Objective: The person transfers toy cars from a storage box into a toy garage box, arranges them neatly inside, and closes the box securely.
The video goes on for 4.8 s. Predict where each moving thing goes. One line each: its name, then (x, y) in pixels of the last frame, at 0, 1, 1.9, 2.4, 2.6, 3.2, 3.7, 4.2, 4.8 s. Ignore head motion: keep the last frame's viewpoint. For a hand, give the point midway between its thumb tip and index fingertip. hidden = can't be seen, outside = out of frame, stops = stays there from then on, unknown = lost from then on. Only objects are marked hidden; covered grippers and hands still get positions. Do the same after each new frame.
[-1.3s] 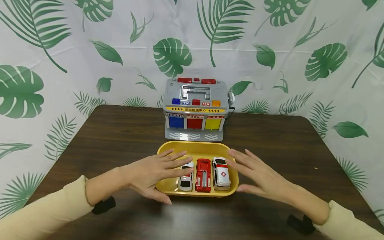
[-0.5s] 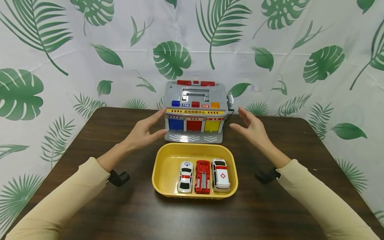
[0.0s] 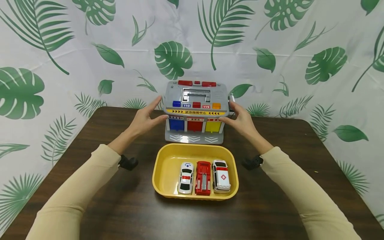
left hand: (166, 106) (173, 106) (175, 109) (175, 108) (172, 107) (174, 145) (187, 165) (189, 169) (189, 172)

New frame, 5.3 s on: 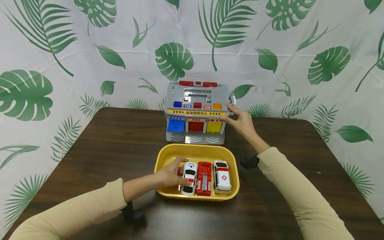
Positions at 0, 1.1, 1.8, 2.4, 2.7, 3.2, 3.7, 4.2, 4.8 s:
white toy police car: (189, 179) (159, 144) (156, 132) (160, 132) (162, 133) (167, 136) (171, 136) (174, 135) (175, 134)
left hand: (191, 172) (160, 137) (156, 126) (161, 126) (162, 126) (167, 127) (170, 128) (171, 129) (172, 130)

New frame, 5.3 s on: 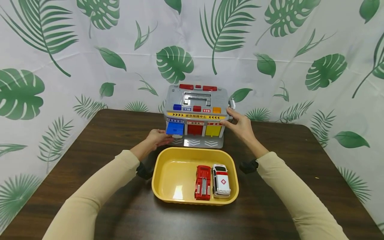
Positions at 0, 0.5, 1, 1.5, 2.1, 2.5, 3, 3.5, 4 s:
left hand: (172, 133) (171, 131) (167, 129) (164, 119) (170, 125) (171, 127) (175, 126) stops

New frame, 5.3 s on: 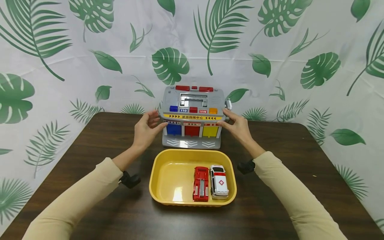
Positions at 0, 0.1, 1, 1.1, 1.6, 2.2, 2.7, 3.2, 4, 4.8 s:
left hand: (164, 117) (169, 117) (190, 113) (191, 113) (192, 113) (193, 114) (193, 114) (193, 115) (191, 115) (196, 158)

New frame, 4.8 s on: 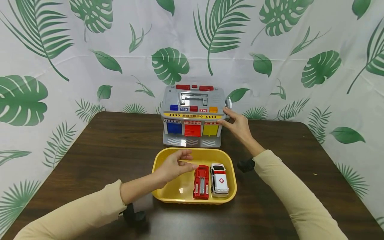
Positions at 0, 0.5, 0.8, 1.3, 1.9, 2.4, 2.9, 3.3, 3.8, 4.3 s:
red toy fire truck: (201, 182) (201, 182) (201, 182) (201, 183) (202, 182) (198, 172) (174, 148) (168, 139) (170, 137) (173, 137)
left hand: (197, 158) (200, 172) (200, 175) (202, 177) (203, 178) (199, 165) (174, 141) (167, 133) (169, 130) (173, 132)

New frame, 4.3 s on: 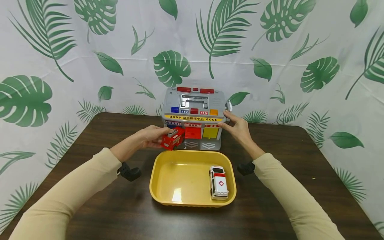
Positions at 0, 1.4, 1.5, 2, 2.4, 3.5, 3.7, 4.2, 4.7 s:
red toy fire truck: (173, 139) (179, 141) (179, 141) (183, 140) (185, 141) (190, 143) (191, 143) (192, 142) hidden
left hand: (173, 133) (179, 134) (179, 133) (183, 132) (186, 132) (189, 138) (189, 137) stops

